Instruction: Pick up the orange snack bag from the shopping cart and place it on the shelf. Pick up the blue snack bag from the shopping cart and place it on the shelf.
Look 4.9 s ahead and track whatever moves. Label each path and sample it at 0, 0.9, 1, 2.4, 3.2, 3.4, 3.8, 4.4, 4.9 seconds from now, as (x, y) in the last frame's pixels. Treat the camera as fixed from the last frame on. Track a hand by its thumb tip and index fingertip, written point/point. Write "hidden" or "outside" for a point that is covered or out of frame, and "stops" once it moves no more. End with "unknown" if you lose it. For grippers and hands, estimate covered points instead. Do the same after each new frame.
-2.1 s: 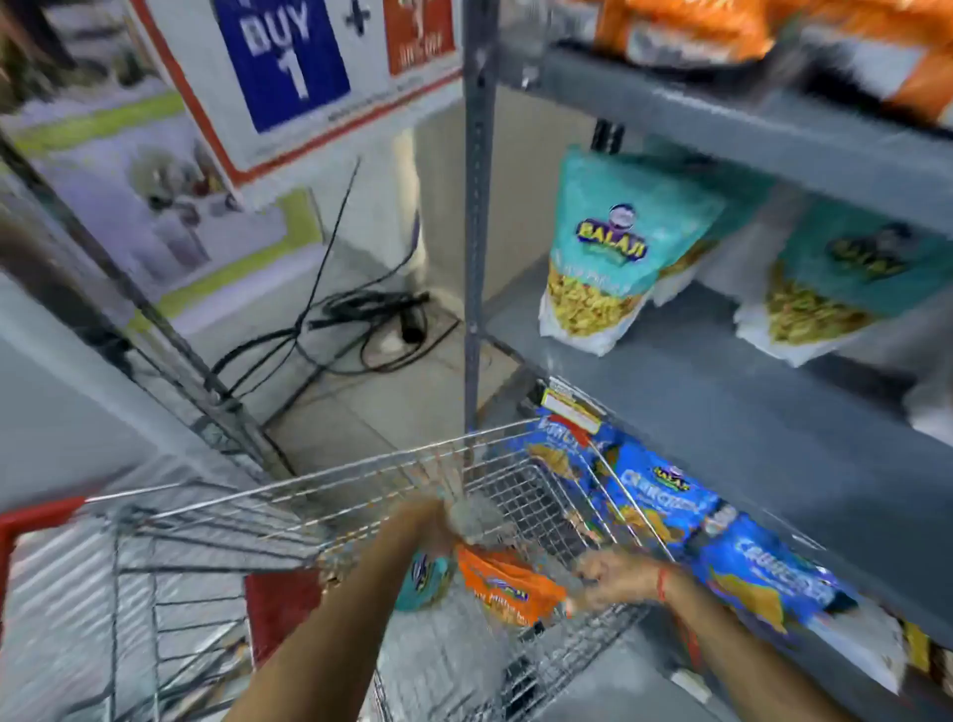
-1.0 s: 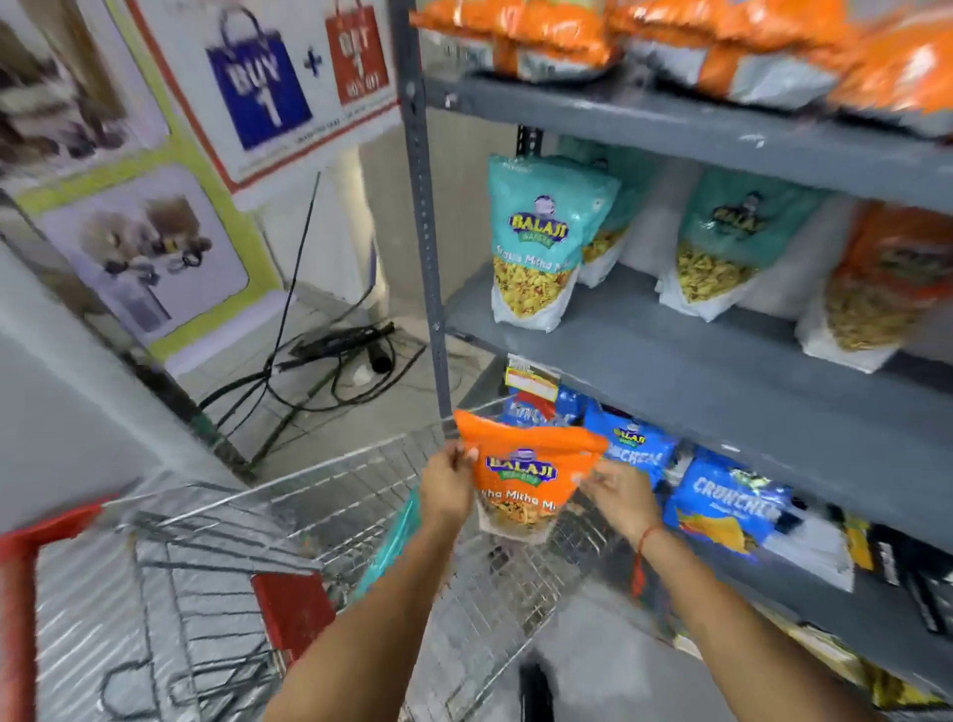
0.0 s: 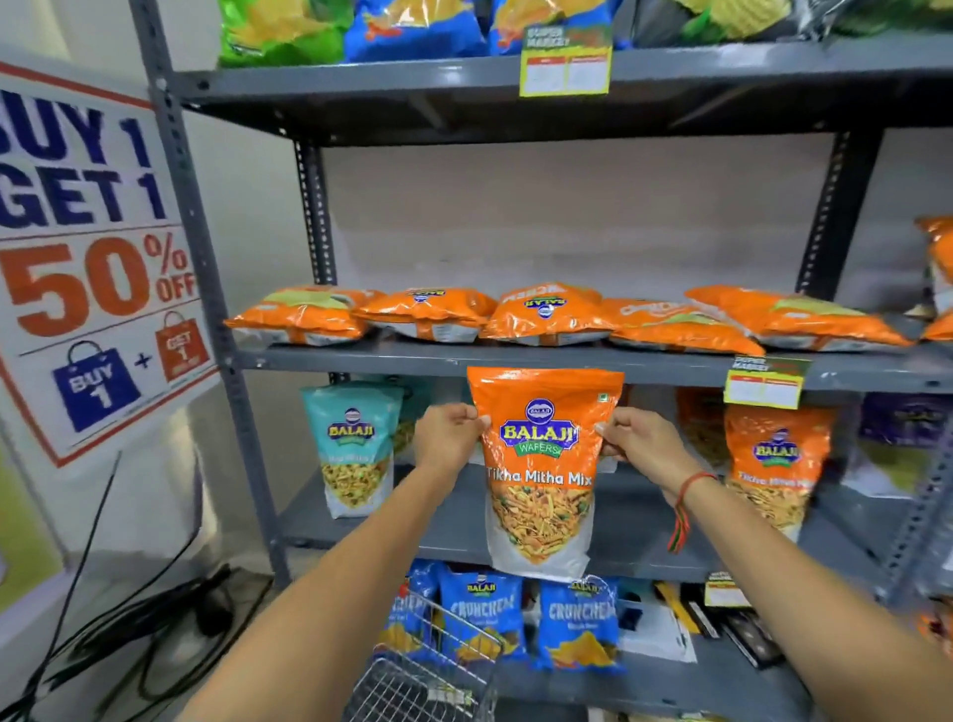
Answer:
orange Balaji snack pouch: (542, 469) (618, 463) (618, 462) hidden (615, 459) stops
teal Balaji snack pouch: hidden hidden hidden outside (311, 653) (346, 556) (412, 472) (467, 450) (489, 449)
left hand: (490, 416)/(490, 432) (585, 436)/(586, 443) (583, 436)/(578, 438) outside (251, 661)/(259, 673) (285, 535)/(291, 549) (352, 422)/(350, 445) (426, 426)/(431, 430) (460, 430)/(459, 433)
right hand: (598, 424)/(605, 446) (654, 439)/(653, 447) (650, 437)/(656, 442) outside (367, 615)/(383, 620) (397, 513)/(413, 532) (465, 429)/(471, 447) (507, 425)/(513, 442) (514, 440)/(515, 439)

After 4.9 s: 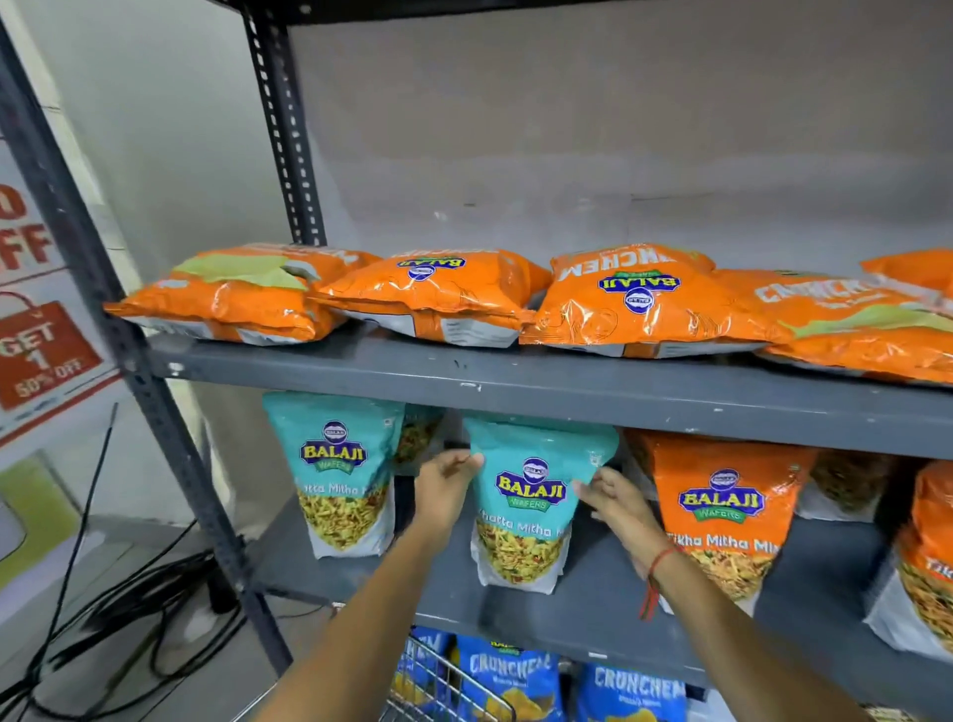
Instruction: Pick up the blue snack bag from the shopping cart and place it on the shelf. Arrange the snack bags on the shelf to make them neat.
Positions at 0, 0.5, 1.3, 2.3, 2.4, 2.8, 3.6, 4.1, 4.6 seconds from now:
orange Balaji snack pouch: (721, 518) (721, 518) (721, 518) (698, 526) (705, 525) (689, 528) stops
orange Balaji snack pouch: (922, 563) (922, 563) (922, 563) (922, 563) (922, 563) (922, 563) outside outside hidden
left hand: (487, 466)/(484, 468) (506, 570)/(485, 535) (638, 623)/(614, 591) (699, 596)/(667, 573) (727, 605)/(701, 597) (937, 654)/(869, 592) (903, 646)/(836, 582) (560, 551)/(521, 509) (354, 556)/(318, 525)
right hand: (567, 489)/(568, 482) (543, 584)/(547, 548) (708, 623)/(709, 596) (746, 616)/(758, 565) (800, 609)/(814, 570) outside outside (638, 604)/(667, 560) (402, 572)/(416, 529)

